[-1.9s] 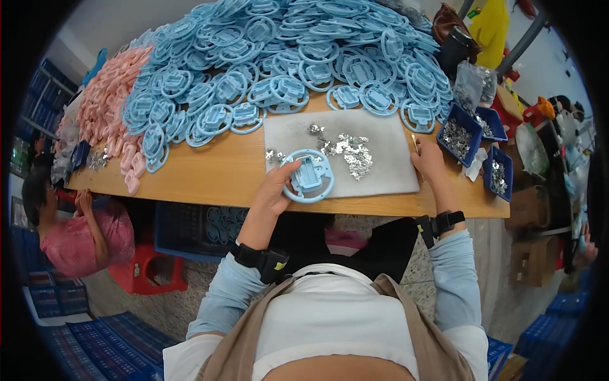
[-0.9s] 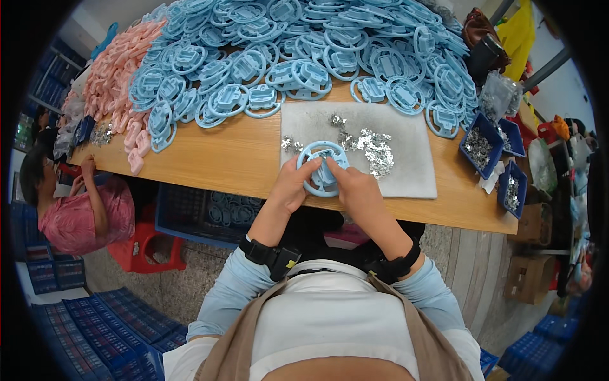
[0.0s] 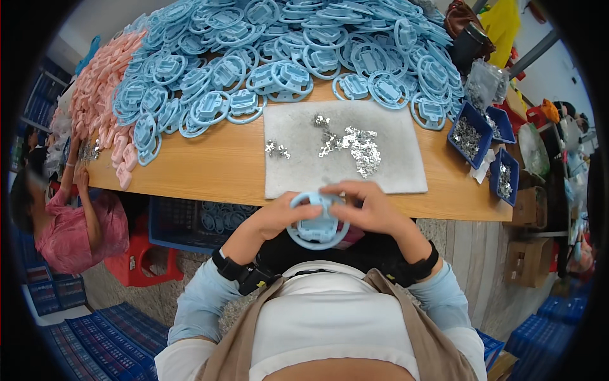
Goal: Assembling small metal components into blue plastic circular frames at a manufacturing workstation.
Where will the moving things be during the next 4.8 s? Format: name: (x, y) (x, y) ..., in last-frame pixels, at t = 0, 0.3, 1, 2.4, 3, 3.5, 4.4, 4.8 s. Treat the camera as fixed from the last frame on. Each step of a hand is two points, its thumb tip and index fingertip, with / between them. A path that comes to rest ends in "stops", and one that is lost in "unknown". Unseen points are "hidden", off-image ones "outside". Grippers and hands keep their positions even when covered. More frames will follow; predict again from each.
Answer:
light blue plastic circular frame: (318, 221) (284, 187) (292, 183) (302, 184) (313, 183) stops
thin metal hand tool: hidden (372, 142) hidden (360, 166) (328, 160) (320, 167) hidden hidden
left hand: (317, 206)/(323, 202) (276, 186)/(280, 176) (279, 174)/(284, 167) (294, 173)/(297, 168) (300, 168)/(309, 167) stops
right hand: (335, 212)/(325, 195) (367, 143)/(367, 139) (350, 155)/(349, 152) (356, 166)/(360, 165) (323, 165)/(326, 162) (318, 169)/(319, 164) (335, 197)/(319, 172) (325, 197)/(317, 171)

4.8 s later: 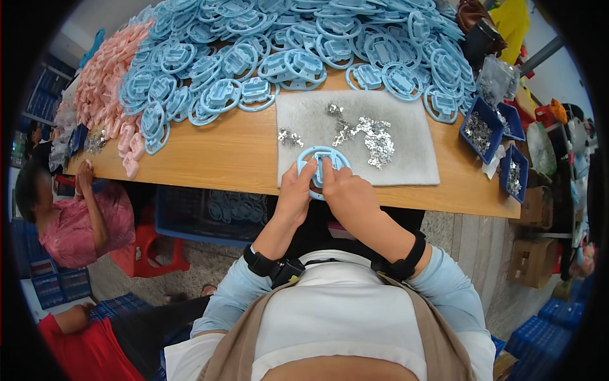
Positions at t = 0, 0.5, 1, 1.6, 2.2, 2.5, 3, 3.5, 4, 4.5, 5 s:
light blue plastic circular frame: (323, 171) (324, 179) (326, 191) (308, 190) (309, 189) (296, 191) (298, 194) (303, 174) (320, 161) (316, 160) (319, 169)
thin metal hand tool: hidden (350, 163) (350, 170) (356, 138) (339, 107) (351, 100) (326, 100) (320, 102) (318, 108) (329, 143) (315, 158)
left hand: (313, 161)/(320, 158) (311, 161)/(319, 160) (314, 175)/(320, 178) (298, 173)/(301, 171) (298, 171)/(304, 171) (286, 172)/(291, 171) (290, 174)/(292, 171) (300, 151)/(302, 146) (310, 130)/(318, 134) (306, 135)/(311, 135) (312, 144)/(315, 140)
right hand: (337, 186)/(330, 160) (348, 170)/(349, 148) (350, 183)/(342, 163) (356, 141)/(356, 136) (334, 109)/(337, 100) (353, 113)/(351, 109) (333, 107)/(331, 103) (326, 112)/(328, 109) (317, 126)/(317, 123) (328, 148)/(327, 142) (330, 163)/(329, 152)

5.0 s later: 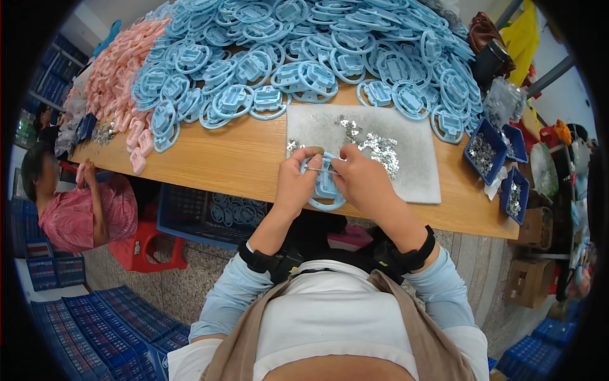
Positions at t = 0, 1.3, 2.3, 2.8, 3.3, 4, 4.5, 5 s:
light blue plastic circular frame: (232, 100) (232, 99) (260, 183) (272, 189) (274, 187) (283, 189) (299, 191) (302, 196)
thin metal hand tool: (322, 170) hidden (291, 220) (300, 172) (308, 133) (324, 167) (313, 171) (308, 191)
left hand: (320, 157)/(323, 153) (196, 173)/(190, 166) (252, 176)/(264, 167) (266, 187)/(271, 175) (270, 186)/(273, 175) (281, 181)/(284, 178) (291, 173)/(300, 172) (297, 176)/(305, 177)
right hand: (336, 177)/(335, 166) (248, 116)/(245, 111) (295, 205)/(287, 195) (341, 150)/(338, 145) (319, 140)/(319, 137) (329, 172)/(331, 168) (316, 175)/(312, 170) (322, 191)/(314, 184)

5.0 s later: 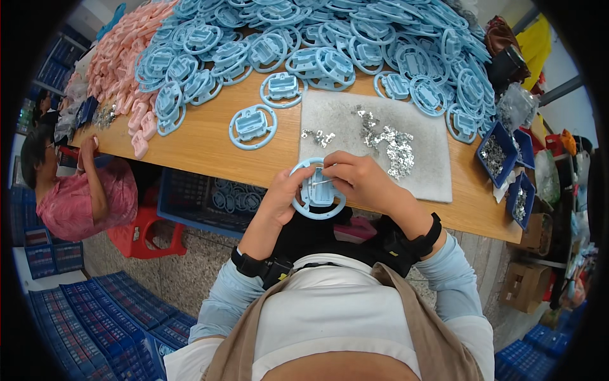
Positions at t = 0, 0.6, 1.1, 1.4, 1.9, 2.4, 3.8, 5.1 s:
light blue plastic circular frame: (319, 188) (319, 188) (320, 186) (320, 186) (321, 186) (319, 183) (330, 182) (333, 178)
thin metal hand tool: (322, 182) (325, 175) (330, 175) (341, 161) (344, 155) hidden (381, 173) hidden
left hand: (310, 166)/(318, 168) (321, 166)/(322, 170) (319, 166)/(322, 170) (319, 165)/(321, 169) (319, 166)/(323, 168) (313, 167)/(317, 168) (322, 168)/(326, 165) (323, 166)/(324, 160)
right hand: (336, 183)/(329, 175) (333, 182)/(329, 173) (333, 177)/(327, 167) (336, 174)/(329, 166) (340, 167)/(338, 151) (339, 184)/(330, 158) (394, 177)/(390, 170) (353, 185)/(352, 159)

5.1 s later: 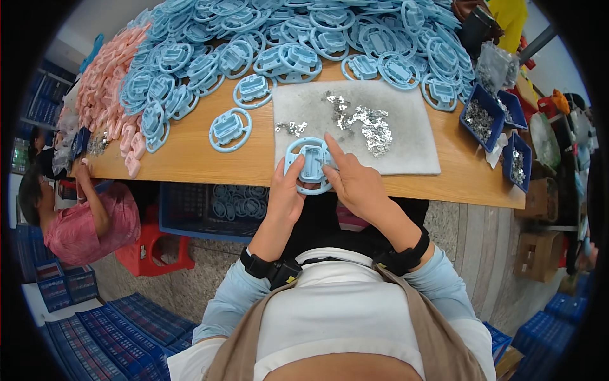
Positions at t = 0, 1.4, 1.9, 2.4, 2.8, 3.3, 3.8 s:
light blue plastic circular frame: (311, 166) (311, 168) (317, 172) (320, 188) (308, 179) (318, 176) (322, 174)
thin metal hand tool: hidden hidden (350, 163) (346, 166) (340, 135) (331, 143) (328, 142)
left hand: (299, 155)/(302, 151) (302, 159)/(303, 156) (304, 159)/(313, 159) (311, 169)/(316, 170) (304, 164)/(304, 162) (323, 150)/(323, 151) (315, 148)/(319, 145)
right hand: (331, 170)/(326, 144) (327, 182)/(319, 155) (346, 167)/(342, 150) (344, 176)/(333, 164) (344, 144)/(349, 141) (331, 150)/(336, 145) (335, 159)/(337, 153)

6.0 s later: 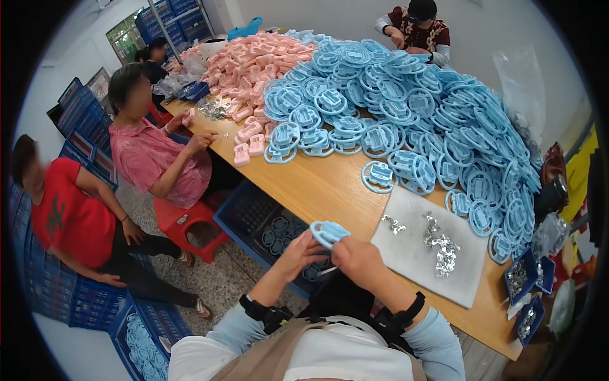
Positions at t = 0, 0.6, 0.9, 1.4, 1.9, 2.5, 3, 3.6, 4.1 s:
light blue plastic circular frame: (330, 234) (351, 247) (346, 248) (349, 244) (341, 234) (338, 232) (361, 262) (389, 264) (378, 248)
light blue plastic circular frame: (379, 176) (379, 176) (379, 176) (379, 176) (377, 175) (361, 190) stops
thin metal hand tool: (327, 271) (376, 246) (391, 250) hidden hidden hidden (408, 220) (410, 227) (427, 242)
left hand: (312, 232)/(323, 229) (334, 230)/(344, 233) (325, 222)/(332, 230) (341, 232)/(352, 227) (339, 224)/(343, 220) (334, 218)/(339, 217) (363, 246)/(367, 248) (396, 249)/(399, 253) (379, 231)/(383, 232)
right hand: (337, 255)/(341, 255) (375, 240)/(366, 241) (368, 253)/(363, 250) (369, 241)/(364, 242) (379, 190)/(383, 175) (399, 183)/(399, 179) (405, 233)/(406, 230) (413, 232)/(412, 229) (424, 246)/(425, 240)

